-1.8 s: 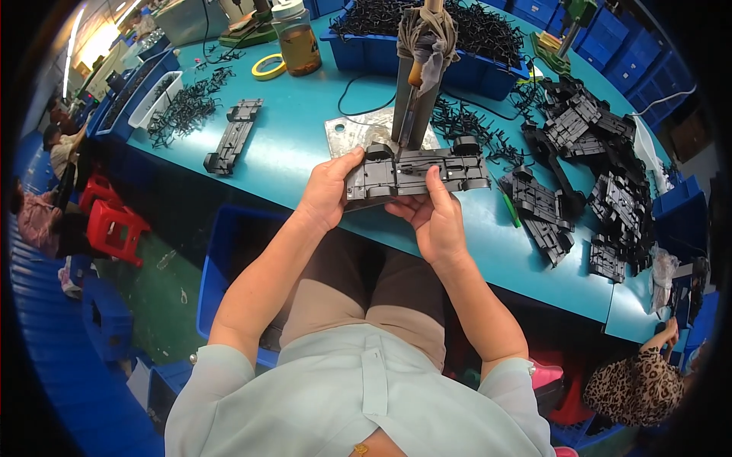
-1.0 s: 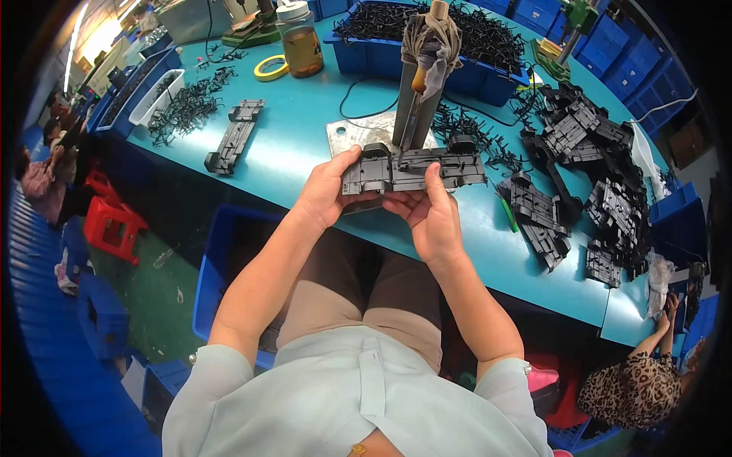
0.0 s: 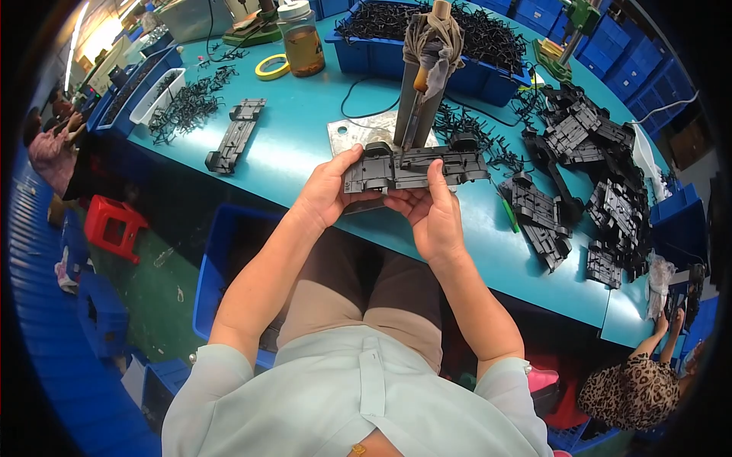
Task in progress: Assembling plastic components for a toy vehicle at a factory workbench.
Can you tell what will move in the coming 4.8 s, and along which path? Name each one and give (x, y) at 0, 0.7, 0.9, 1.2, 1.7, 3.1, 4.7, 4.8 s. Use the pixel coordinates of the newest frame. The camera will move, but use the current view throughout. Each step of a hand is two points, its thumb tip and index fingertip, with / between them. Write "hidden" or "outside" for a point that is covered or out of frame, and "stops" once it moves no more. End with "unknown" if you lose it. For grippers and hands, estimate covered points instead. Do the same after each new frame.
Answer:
right hand: (443, 160)/(406, 168) (441, 158)/(405, 165) (441, 158)/(406, 165) (440, 159)/(405, 167) (432, 175)/(405, 178) unknown

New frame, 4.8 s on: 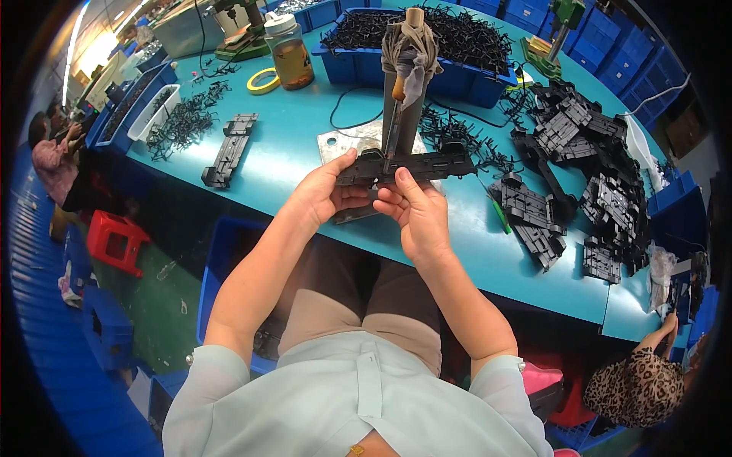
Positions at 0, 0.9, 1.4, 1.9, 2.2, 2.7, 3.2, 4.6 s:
black plastic toy car chassis: (406, 166) (406, 166) (406, 167) (406, 217) (408, 244) (348, 305) (362, 315) (361, 323)
left hand: (353, 150)/(367, 163) (353, 148)/(367, 162) (353, 149)/(366, 162) (349, 208)/(360, 213) (339, 234)/(355, 237) (326, 246)/(336, 248) (354, 267)/(362, 269) (350, 293)/(354, 292)

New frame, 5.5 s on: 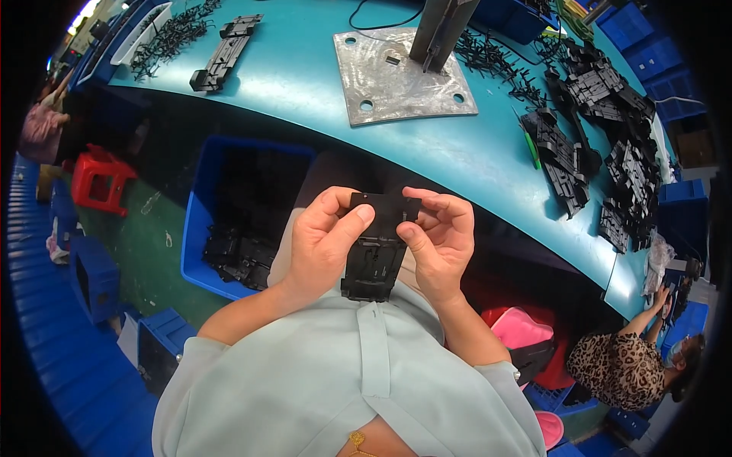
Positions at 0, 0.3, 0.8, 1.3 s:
black plastic toy car chassis: (376, 246) (377, 249) (371, 233) (386, 215)
left hand: (364, 209)/(368, 207) (366, 217)/(369, 213) (358, 201)/(360, 197) (368, 193)/(370, 171)
right hand: (402, 229)/(429, 196) (406, 223)/(420, 198) (401, 206)/(408, 183) (364, 223)/(391, 171)

